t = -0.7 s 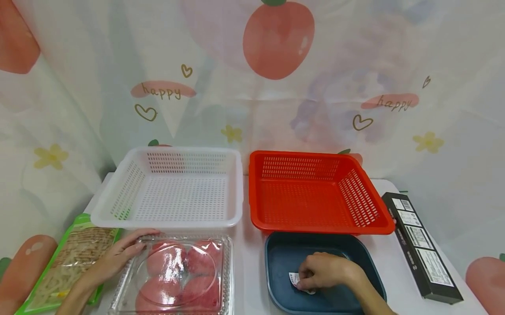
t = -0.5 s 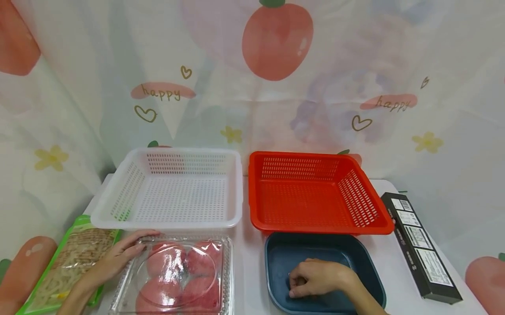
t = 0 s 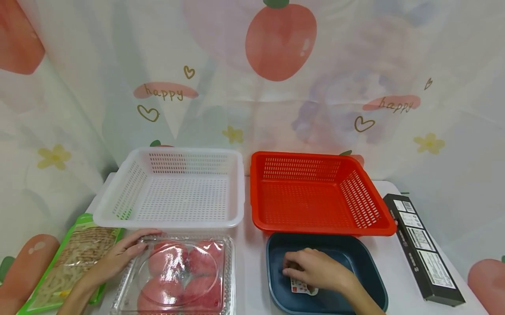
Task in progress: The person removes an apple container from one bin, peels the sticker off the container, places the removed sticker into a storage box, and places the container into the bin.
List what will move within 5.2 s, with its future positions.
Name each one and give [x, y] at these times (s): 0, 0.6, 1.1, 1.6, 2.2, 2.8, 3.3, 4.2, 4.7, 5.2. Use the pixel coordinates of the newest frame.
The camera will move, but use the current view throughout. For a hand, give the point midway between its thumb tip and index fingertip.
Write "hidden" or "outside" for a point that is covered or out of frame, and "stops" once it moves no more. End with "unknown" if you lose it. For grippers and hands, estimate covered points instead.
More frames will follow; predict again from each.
clear plastic container of apples: [178, 277] [178, 277] [180, 276] [188, 282] [190, 283] [196, 284] [198, 285] [198, 289] [198, 269] [194, 225]
left hand: [163, 236] [163, 237] [163, 237] [173, 242] [181, 237] [183, 237] [173, 241] [160, 257] [148, 239] [150, 194]
right hand: [291, 273] [254, 257] [234, 248] [235, 247] [239, 250] [245, 250] [248, 250] [250, 250] [248, 222] [250, 182]

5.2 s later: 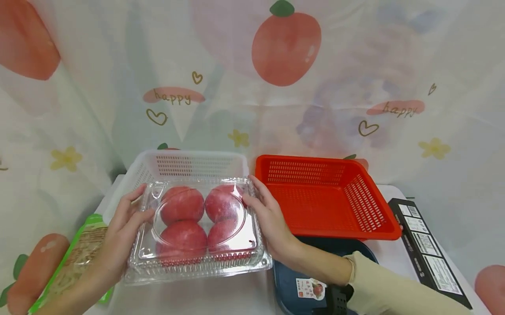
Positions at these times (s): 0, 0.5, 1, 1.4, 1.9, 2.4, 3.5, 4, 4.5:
clear plastic container of apples: [200, 226] [189, 194] [185, 175] [187, 183] [188, 189] stops
left hand: [158, 195] [157, 165] [160, 150] [168, 161] [170, 166] [168, 167] [169, 168] [170, 168] [173, 162]
right hand: [255, 184] [240, 161] [231, 150] [230, 158] [229, 165] [227, 164] [224, 165] [225, 163] [221, 165]

